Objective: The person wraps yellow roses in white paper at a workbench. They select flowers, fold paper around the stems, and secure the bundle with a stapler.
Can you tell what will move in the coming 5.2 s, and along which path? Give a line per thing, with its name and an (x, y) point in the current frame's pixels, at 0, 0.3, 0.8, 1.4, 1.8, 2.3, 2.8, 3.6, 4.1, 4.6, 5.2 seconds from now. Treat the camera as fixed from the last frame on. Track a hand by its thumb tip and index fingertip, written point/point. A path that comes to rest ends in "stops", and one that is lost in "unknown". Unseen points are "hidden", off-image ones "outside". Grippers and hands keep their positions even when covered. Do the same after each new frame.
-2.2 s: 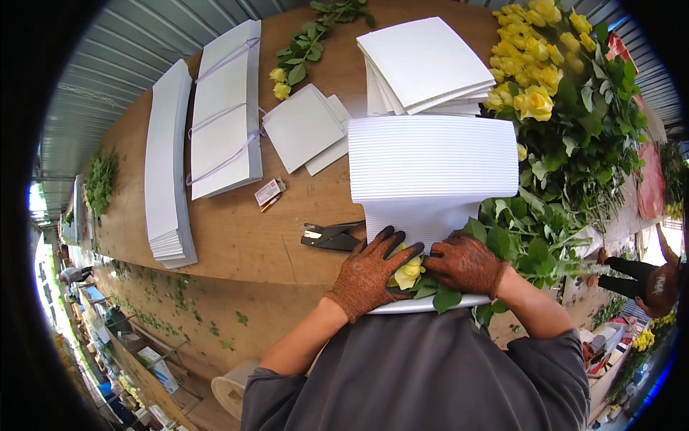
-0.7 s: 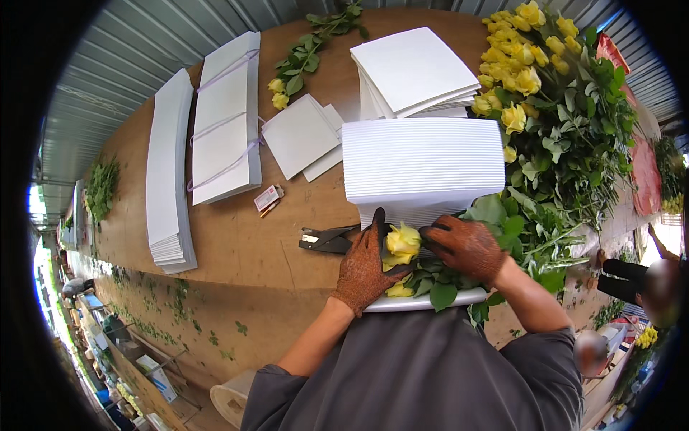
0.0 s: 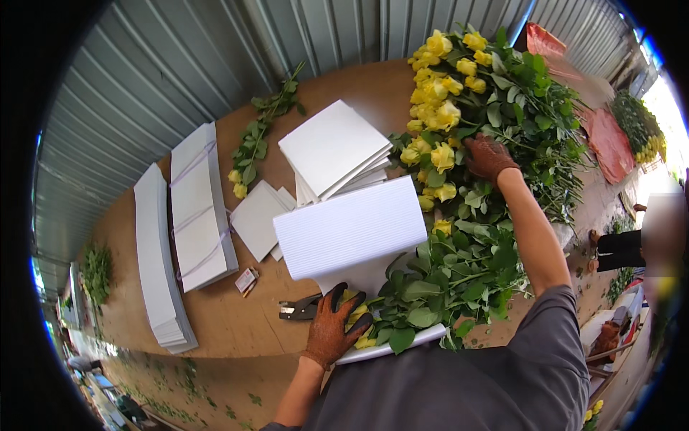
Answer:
white corrugated wrapping paper: (353, 246) (353, 246) (353, 246) (353, 246) (353, 246) (353, 246) (353, 246) (353, 246) (353, 246) (353, 246) (345, 304)
large open yellow rose: (446, 115) (435, 127) (510, 147) (623, 175) (352, 288) (347, 295) (346, 293) hidden hidden hidden hidden
yellow rose with leafy stem: (442, 157) (442, 157) (442, 157) (442, 157) (442, 157) (442, 157) (430, 185) (347, 283) (340, 278) (343, 277) hidden
left hand: (368, 324)/(360, 296) (358, 312)/(357, 294) (359, 309)/(358, 292) (363, 306)/(360, 289) (367, 303)/(333, 274) (361, 307)/(349, 282) (360, 308)/(348, 283) (364, 305)/(350, 284) (365, 310)/(353, 287) (366, 306)/(348, 278) (359, 305)/(341, 281)
right hand: (470, 157)/(469, 146) (462, 137)/(460, 124) (516, 166)/(515, 138) (594, 184)/(602, 159) (392, 288)/(374, 279) (380, 303)/(369, 289) (438, 226)/(435, 217) (384, 283)/(362, 272) (371, 276)/(355, 264) (373, 281)/(357, 268) (398, 304)/(378, 295)

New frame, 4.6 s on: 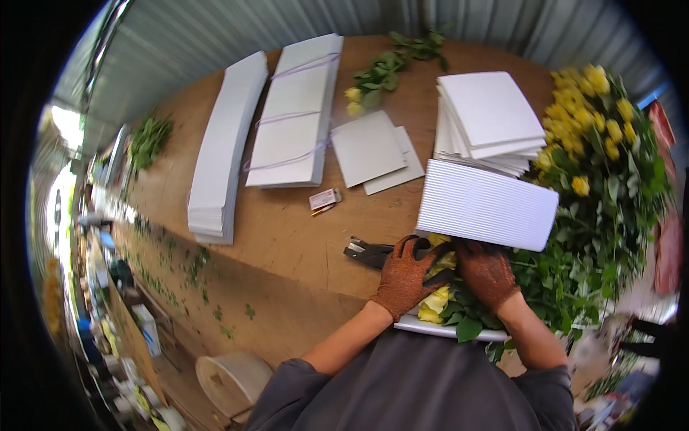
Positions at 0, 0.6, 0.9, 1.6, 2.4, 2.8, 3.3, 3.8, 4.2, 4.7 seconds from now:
white corrugated wrapping paper: (484, 213) (450, 273) (444, 286) (477, 287) (470, 262) stops
yellow rose with leafy stem: hidden hidden hidden (605, 141) (437, 312) (436, 311) (439, 316) (439, 316) hidden hidden
yellow rose with leafy stem: hidden hidden hidden (614, 147) (614, 147) (614, 147) (603, 155) (560, 252) (436, 305) hidden
left hand: (445, 280)/(442, 245) (437, 275)/(431, 244) (403, 273)/(398, 245) (431, 320)/(452, 285) (427, 304)/(452, 283) (436, 320)/(434, 299) (424, 325)/(431, 306) (429, 323)/(437, 305) (434, 321)/(448, 285) (424, 321)/(443, 296)
right hand: (465, 260)/(457, 240) (501, 295)/(482, 277) (446, 313)/(451, 264) (594, 168)/(600, 156) (480, 329)/(467, 313) (468, 324)/(458, 316) (615, 176)/(620, 166) (591, 264)/(592, 243) (468, 319)/(459, 307) (596, 187)/(601, 176)

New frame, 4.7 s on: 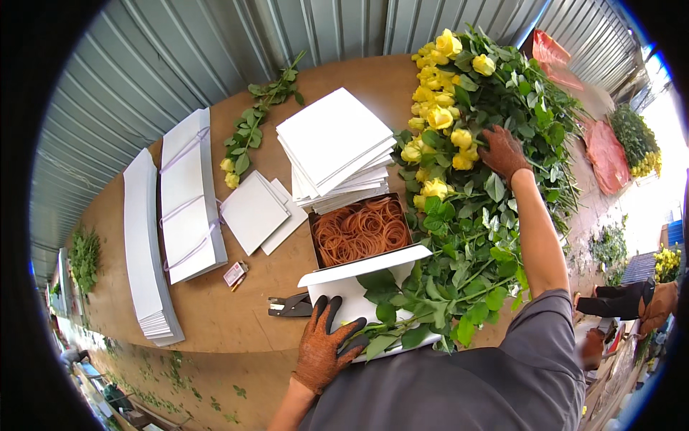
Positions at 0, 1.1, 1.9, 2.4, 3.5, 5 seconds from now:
yellow rose with leafy stem: (462, 138) (347, 316) (345, 313) hidden hidden hidden
open yellow rose: (463, 161) (463, 161) (477, 196) (343, 294) stops
yellow rose with leafy stem: hidden hidden hidden hidden (494, 147) (335, 279)
left hand: (357, 349)/(361, 323) (363, 332)/(353, 306) (360, 336)/(356, 310) (364, 336)/(356, 309) (357, 340)/(351, 311) (363, 331)/(355, 305)
right hand: (484, 147)/(485, 134) (387, 315)/(372, 307) (508, 201)/(496, 179) (392, 293)/(372, 286) (513, 162)/(513, 139) (380, 288)/(363, 274)

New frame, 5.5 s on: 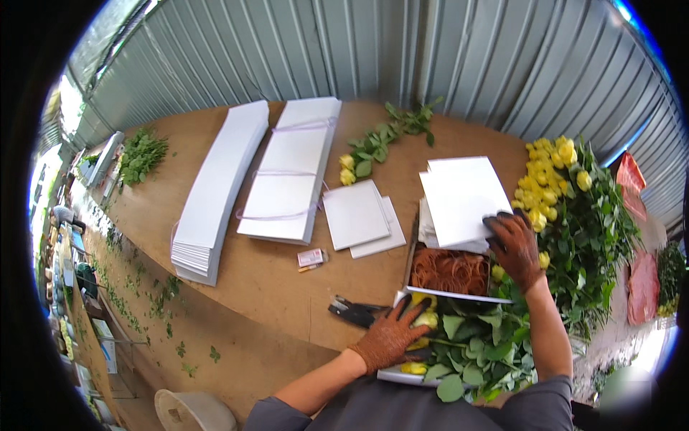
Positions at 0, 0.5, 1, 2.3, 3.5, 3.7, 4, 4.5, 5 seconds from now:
white corrugated wrapping paper: (447, 296) (447, 296) (447, 296) (424, 388) (427, 355) (445, 337) (444, 334) (431, 337) (439, 337)
square white paper sheet: (467, 201) (534, 237) (441, 339) (433, 330) (409, 335) hidden hidden hidden hidden
left hand: (421, 357)/(428, 328) (425, 355)/(432, 329) (416, 340)/(430, 315) (426, 358)/(447, 320) (392, 361)/(377, 316) (408, 352)/(396, 320) (405, 335)/(389, 312) (401, 345)/(395, 310) (347, 324)/(367, 282)
right hand: (492, 240)/(487, 219) (564, 294)/(575, 267) (468, 332)/(471, 305) (437, 280)/(434, 272) (425, 355)/(430, 313) (440, 327)/(433, 305) (430, 309)/(430, 294) (438, 310)/(432, 303) (426, 332)/(433, 312)

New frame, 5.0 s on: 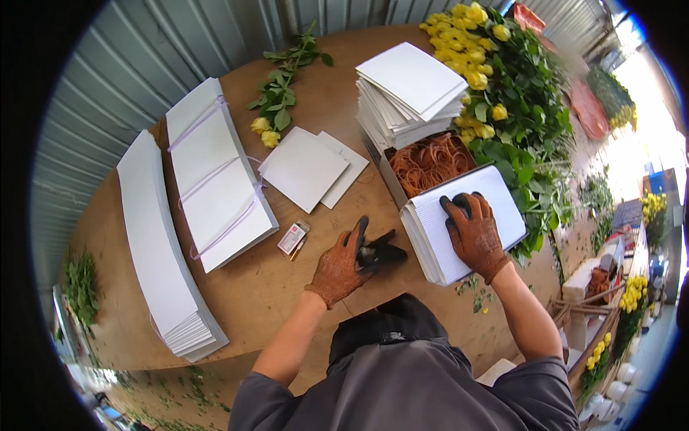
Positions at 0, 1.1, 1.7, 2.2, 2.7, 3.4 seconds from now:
black plier stapler: (379, 253) (389, 235) (380, 230) (401, 296) (403, 296) (374, 274)
left hand: (373, 271)/(363, 218) (389, 259)/(386, 232) (377, 255)/(377, 222) (393, 210)/(401, 169) (393, 205)/(408, 189) (385, 198)/(397, 177)
right hand: (451, 226)/(447, 204) (447, 225)/(442, 204) (411, 290)/(422, 256) (393, 301)/(395, 282) (402, 301)/(405, 281) (371, 273)/(363, 262)

